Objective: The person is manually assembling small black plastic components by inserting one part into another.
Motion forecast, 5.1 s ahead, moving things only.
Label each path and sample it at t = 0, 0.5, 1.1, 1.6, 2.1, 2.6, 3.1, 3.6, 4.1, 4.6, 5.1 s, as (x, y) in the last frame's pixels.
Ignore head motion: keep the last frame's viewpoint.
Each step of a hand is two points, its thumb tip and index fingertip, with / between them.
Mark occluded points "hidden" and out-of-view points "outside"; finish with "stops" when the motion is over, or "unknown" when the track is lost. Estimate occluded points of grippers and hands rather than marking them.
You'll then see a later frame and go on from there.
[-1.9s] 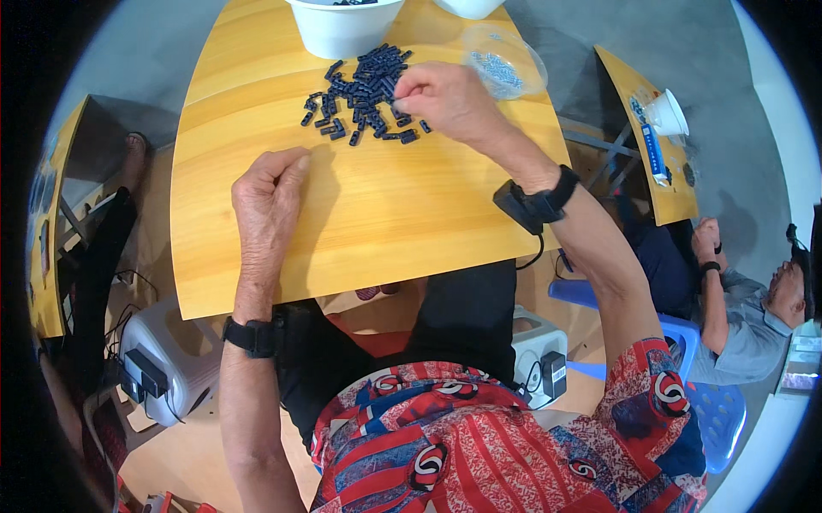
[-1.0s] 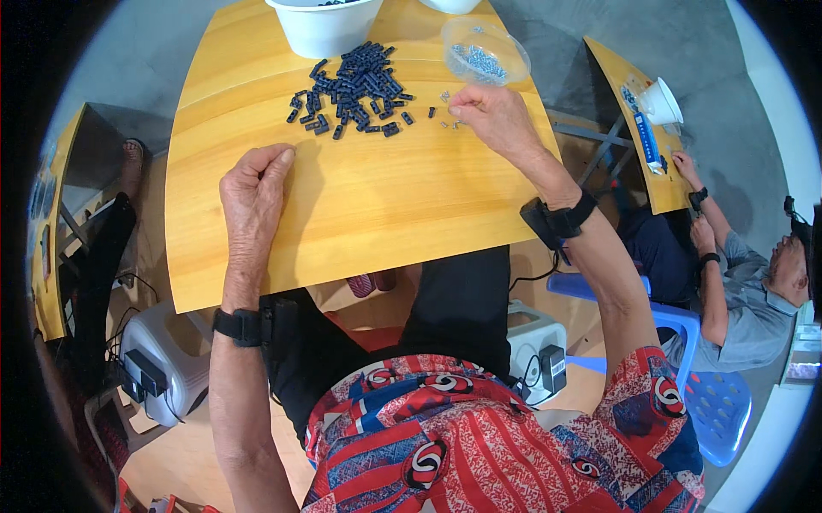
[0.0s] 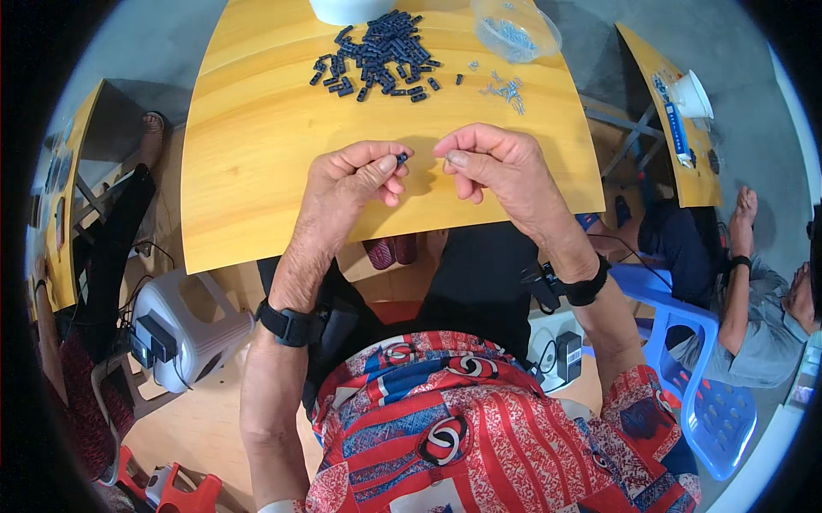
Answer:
tiny silver metal pin: (443, 160) (421, 149) (408, 152) (408, 154) (408, 155) (408, 156) hidden hidden hidden hidden hidden
right hand: (451, 158)/(439, 154) (428, 147)/(418, 147) (418, 149)/(414, 149) (412, 150)/(412, 150) (414, 156)/(419, 156) (416, 152)/(413, 156) (411, 155)/(416, 157) (413, 163)/(415, 159) (409, 163)/(406, 152) (419, 158)/(414, 149) (422, 175)/(420, 166)

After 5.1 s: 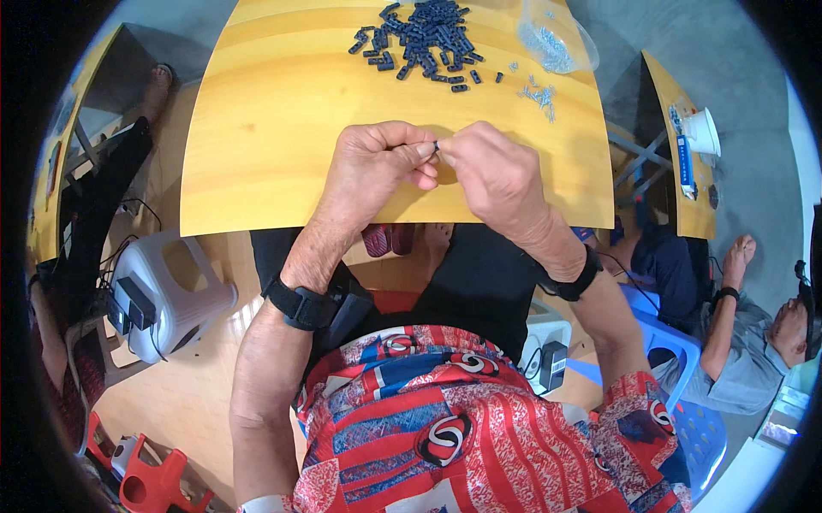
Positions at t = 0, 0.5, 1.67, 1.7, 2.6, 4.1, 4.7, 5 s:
black plastic housing: (435, 149) (436, 137) (444, 147) (445, 148) (446, 167) (441, 170) (445, 170) (442, 164)
left hand: (428, 148)/(436, 149) (422, 136)/(431, 138) (441, 155)/(444, 156) (441, 156)/(444, 156) (440, 176)/(444, 174) (436, 180)/(440, 177) (437, 180)/(439, 178) (435, 172)/(439, 172)
right hand: (452, 164)/(452, 156) (447, 157)/(446, 131) (454, 167)/(461, 145) (454, 167)/(461, 146) (461, 173)/(455, 167) (523, 121)/(519, 121) (517, 94)/(520, 93) (493, 120)/(492, 124)

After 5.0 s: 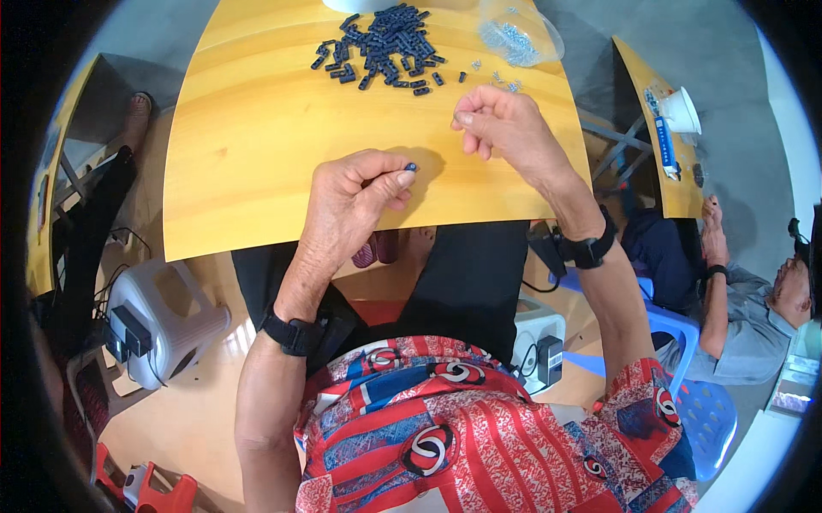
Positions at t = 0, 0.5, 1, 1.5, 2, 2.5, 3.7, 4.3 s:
black plastic housing: (411, 168) (411, 165) (411, 171) (414, 170) (418, 175) (414, 182) (396, 190) (380, 180)
small black cylindrical insert: (462, 77) (462, 77) (462, 77) (453, 107) (442, 143) (417, 171) (395, 183) (381, 172)
tiny silver metal pin: (453, 122) (436, 151) hidden hidden hidden hidden hidden hidden
left hand: (405, 177)/(410, 176) (405, 177)/(410, 171) (404, 182)/(408, 176) (410, 182)/(413, 176) (410, 185)/(417, 178) (409, 192)/(419, 184) (390, 196)/(398, 195) (375, 189)/(386, 185)
right hand: (460, 119)/(460, 123) (442, 150)/(436, 149) (487, 97)/(489, 96) (461, 76)/(464, 72) (448, 140)/(437, 133) (429, 165)/(419, 154) (407, 176)/(398, 174) (398, 179)/(377, 167)

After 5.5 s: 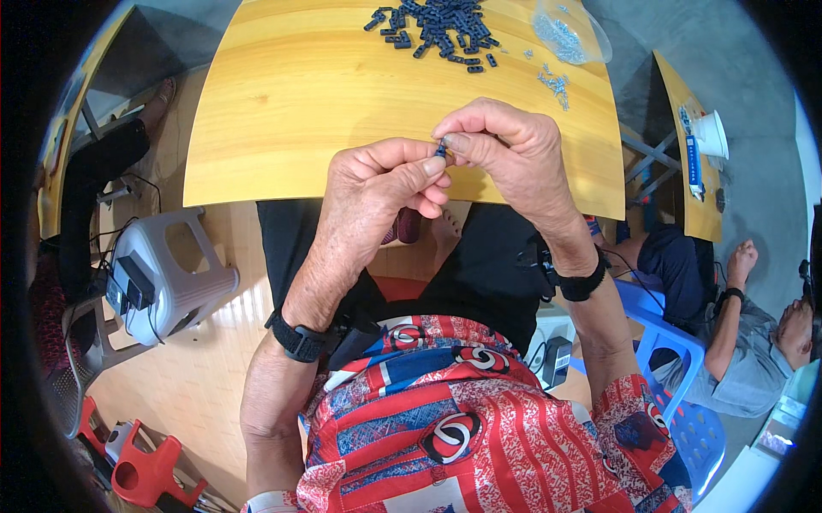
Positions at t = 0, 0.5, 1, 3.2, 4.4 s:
black plastic housing: (439, 154) (441, 154) (436, 154) (456, 143) hidden
left hand: (435, 163)/(444, 162) (436, 164)/(445, 162) (431, 161)/(437, 160) (449, 148)/(462, 155) (437, 174)/(447, 186)
right hand: (449, 143)/(443, 141) (448, 143)/(442, 139) (444, 173)/(452, 128) (458, 159)/(481, 155) (456, 191)/(482, 189)

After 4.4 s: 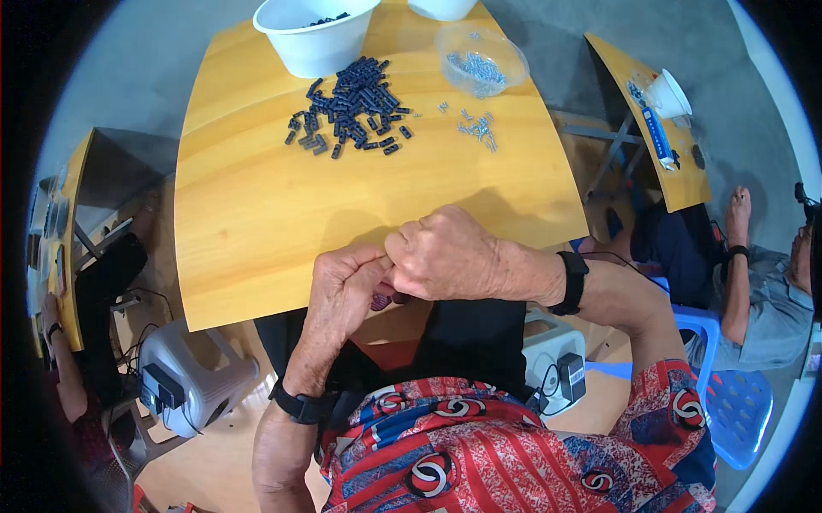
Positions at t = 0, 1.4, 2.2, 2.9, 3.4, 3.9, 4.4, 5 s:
left hand: (382, 260)/(395, 267) (270, 205)/(276, 201) (287, 200)/(291, 199) (296, 202)/(295, 199) (341, 202)/(351, 207) (333, 204)/(345, 210) (337, 208)/(347, 208) (342, 218)/(343, 211)
right hand: (402, 270)/(424, 263) (564, 179)/(564, 164) (410, 144)/(406, 138) (374, 151)/(380, 147) (360, 207)/(362, 199) (359, 214)/(358, 200) (355, 206)/(357, 199) (351, 211)/(353, 208)

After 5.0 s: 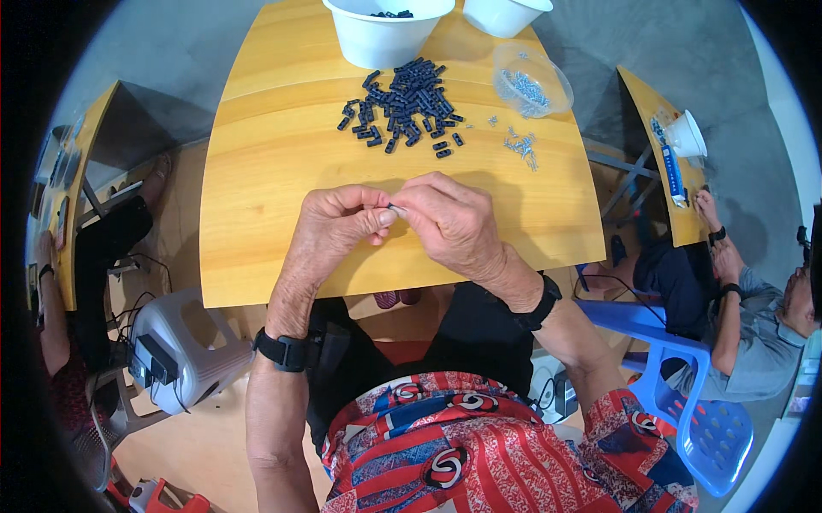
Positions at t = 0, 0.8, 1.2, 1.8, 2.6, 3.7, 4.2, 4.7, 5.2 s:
black plastic housing: (390, 206) (394, 203) (394, 203) (397, 201) (439, 200) (430, 204) (433, 201) (443, 196) (447, 219)
small black cylindrical insert: hidden hidden hidden (432, 114) (453, 192) (463, 176) stops
left hand: (389, 215)/(389, 208) (389, 213)/(391, 208) (391, 212)/(391, 208) (394, 212)/(394, 207) (439, 212)/(438, 208) (427, 212)/(428, 209) (428, 209)/(429, 206) (441, 209)/(441, 206) (446, 230)/(443, 232)
right hand: (403, 210)/(406, 207) (442, 113)/(439, 111) (428, 109)/(428, 112) (437, 114)/(440, 113) (457, 192)/(449, 186) (468, 173)/(469, 162) (466, 121)/(467, 117) (488, 157)/(491, 158) (490, 188)/(485, 190)

